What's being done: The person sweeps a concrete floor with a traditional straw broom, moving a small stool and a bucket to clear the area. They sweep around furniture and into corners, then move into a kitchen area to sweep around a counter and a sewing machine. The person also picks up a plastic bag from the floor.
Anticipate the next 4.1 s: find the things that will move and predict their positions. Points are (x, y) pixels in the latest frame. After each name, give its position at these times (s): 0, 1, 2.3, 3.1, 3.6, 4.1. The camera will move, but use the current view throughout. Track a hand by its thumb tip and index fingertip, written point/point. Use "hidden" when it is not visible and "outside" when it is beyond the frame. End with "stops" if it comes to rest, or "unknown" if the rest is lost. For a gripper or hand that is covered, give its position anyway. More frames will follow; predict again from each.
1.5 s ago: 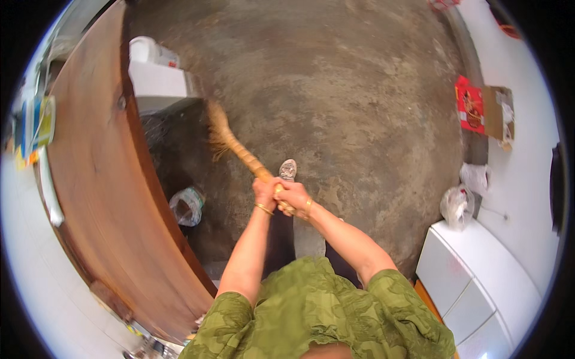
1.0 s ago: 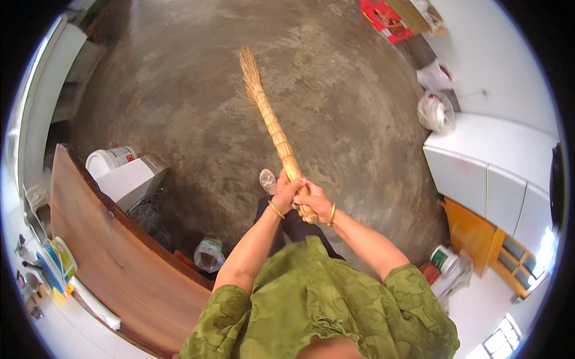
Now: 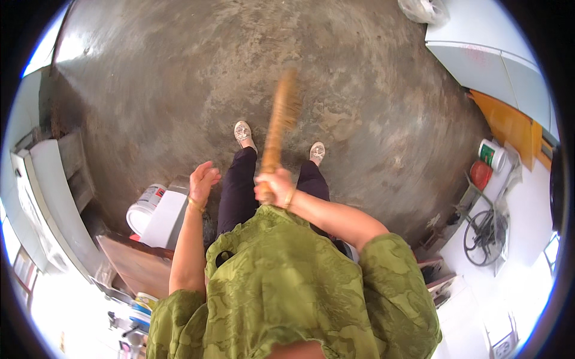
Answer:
straw broom: (276, 133) (330, 97) outside (426, 26) outside (427, 39)
left hand: (213, 170)/(212, 163) (201, 159)/(201, 152) (201, 77)/(203, 72) (253, 7)/(252, 9) outside outside
right hand: (260, 178)/(264, 175) (298, 138)/(317, 125) (264, 37)/(276, 27) (405, 25)/(409, 30) (421, 28)/(419, 20) (436, 51)/(439, 60)

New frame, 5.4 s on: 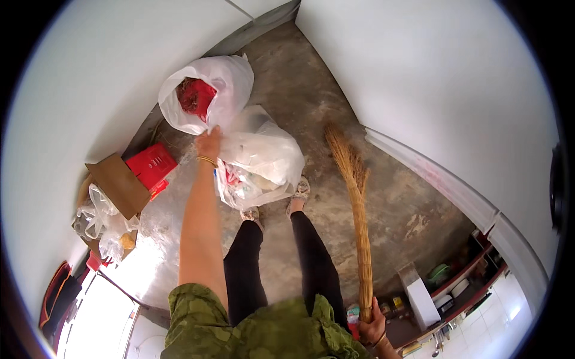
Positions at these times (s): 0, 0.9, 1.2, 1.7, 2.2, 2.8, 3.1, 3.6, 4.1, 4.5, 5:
straw broom: (360, 220) (318, 213) (286, 184) (244, 147) (229, 142) (281, 136) (257, 196) (255, 198) (287, 187) (337, 243) (360, 249)
white plastic bag with red contents: (207, 93) (161, 200) (165, 211) (167, 217) (168, 211) (177, 213) (177, 217) (179, 216) (171, 203) (186, 121) (225, 68)
clear plastic bag of trash: (259, 163) (223, 253) (222, 259) (227, 268) (229, 269) (241, 258) (240, 258) (242, 258) (238, 247) (238, 197) (287, 120)
left hand: (219, 127)/(215, 127) (176, 244)/(172, 254) (179, 259)/(176, 268) (186, 268)/(184, 278) (189, 262)/(186, 272) (192, 263)/(188, 274) (193, 264)/(191, 275) (195, 263)/(197, 266) (187, 243)/(188, 251) (191, 156)/(194, 164) (230, 75)/(227, 78)
right hand: (358, 323)/(374, 298) (316, 309)/(339, 277) (244, 233)/(261, 218) (209, 201)/(237, 177) (196, 206)/(222, 176) (272, 218)/(292, 183) (294, 279)/(299, 243) (305, 276)/(302, 243) (347, 255)/(337, 227) (382, 319)/(382, 296) (376, 333)/(385, 306)

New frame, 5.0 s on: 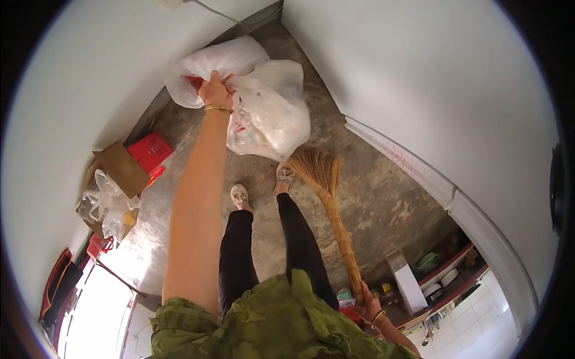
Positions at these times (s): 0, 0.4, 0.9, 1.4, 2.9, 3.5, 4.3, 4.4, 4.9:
straw broom: (339, 226) (336, 224) (335, 179) (307, 188) (208, 266) (189, 268) (126, 257) (121, 244) (130, 266)
white plastic bag with red contents: (211, 67) (201, 70) (231, 75) stops
clear plastic bag of trash: (268, 109) (283, 89) (297, 85) stops
left hand: (215, 73)/(213, 76) (216, 51)/(216, 50) (241, 61)/(249, 58) (230, 211)/(232, 203) (229, 293)/(229, 288) (233, 306)/(233, 301) (213, 308)/(214, 303) (214, 308)/(215, 303) (209, 306)/(211, 301)
right hand: (357, 307)/(364, 281) (355, 306)/(364, 280) (362, 281)/(370, 251) (340, 275)/(347, 243) (236, 301)/(233, 284) (210, 289)/(210, 278) (152, 276)/(141, 260) (151, 267)/(142, 248) (153, 287)/(143, 270)

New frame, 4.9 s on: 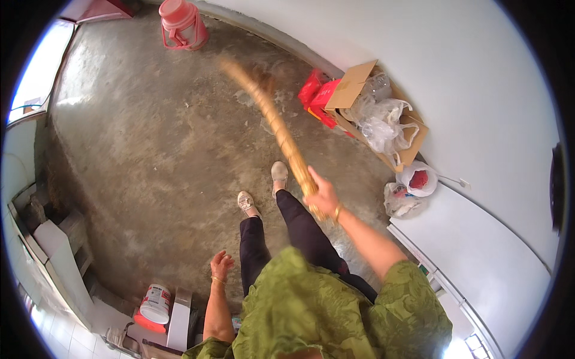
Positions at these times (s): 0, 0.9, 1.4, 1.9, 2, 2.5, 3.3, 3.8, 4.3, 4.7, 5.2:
straw broom: (279, 130) (275, 169) (154, 187) (188, 106) (178, 116) (120, 179) (220, 197) (82, 156) (207, 235) (173, 229) (151, 254)
left hand: (227, 256)/(225, 251) (234, 257)/(232, 250) (229, 265)/(227, 260) (239, 245)/(237, 241) (250, 238)/(247, 234) (278, 207)/(275, 205) (302, 192)/(299, 191) (240, 172)/(237, 171) (217, 210)/(219, 201) (167, 201)/(172, 200) (156, 238)/(160, 237)
right hand: (305, 196)/(309, 166) (289, 227)/(290, 203) (175, 217)/(179, 207) (211, 138)/(214, 130) (196, 139)/(198, 136) (157, 170)/(150, 167) (220, 161)/(223, 161) (97, 134)/(99, 132) (198, 212)/(202, 209) (166, 212)/(168, 211) (166, 245)/(166, 242)

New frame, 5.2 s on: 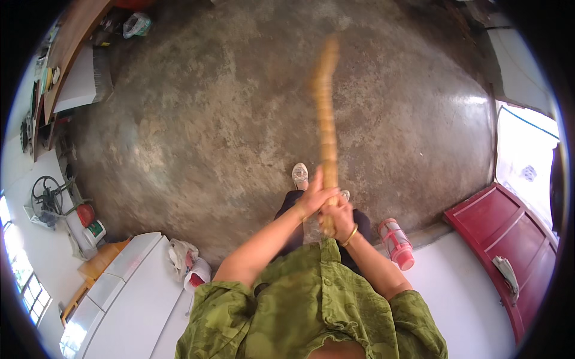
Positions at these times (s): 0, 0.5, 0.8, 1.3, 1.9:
straw broom: (327, 130) (285, 114) (398, 88) (339, 43) (402, 11)
left hand: (334, 187)/(328, 166) (313, 137)/(306, 136) (409, 125)/(400, 116) (357, 87)/(344, 76) (401, 40)/(388, 30)
right hand: (323, 205)/(323, 195) (313, 147)/(310, 148) (406, 131)/(404, 127) (360, 95)/(354, 91) (396, 31)/(392, 31)

